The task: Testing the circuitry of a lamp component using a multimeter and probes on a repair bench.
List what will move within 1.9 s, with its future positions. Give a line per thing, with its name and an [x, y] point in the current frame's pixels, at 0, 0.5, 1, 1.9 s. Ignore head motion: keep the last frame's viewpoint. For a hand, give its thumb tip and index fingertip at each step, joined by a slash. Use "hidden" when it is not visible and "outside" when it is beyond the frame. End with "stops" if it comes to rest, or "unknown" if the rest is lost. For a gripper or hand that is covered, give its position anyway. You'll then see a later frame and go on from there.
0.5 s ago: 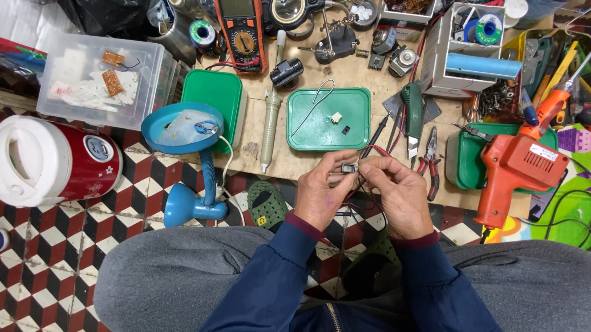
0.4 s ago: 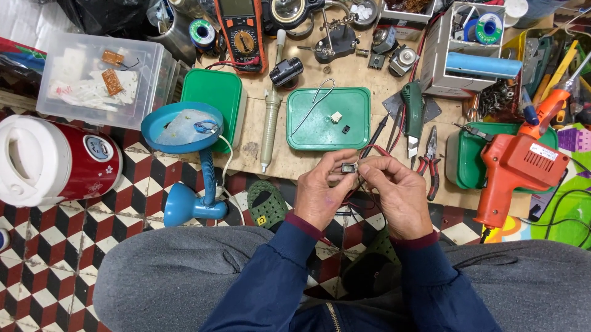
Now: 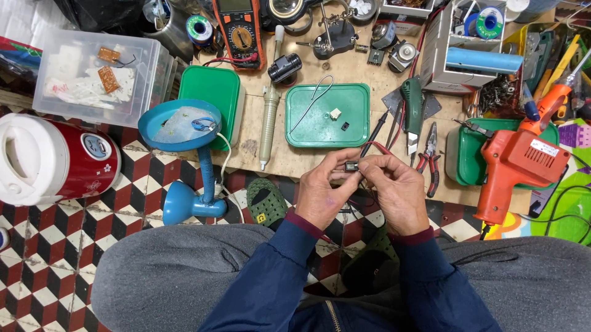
left hand: [358, 176]/[355, 150] [353, 174]/[354, 161] [353, 173]/[357, 170] [351, 175]/[353, 171]

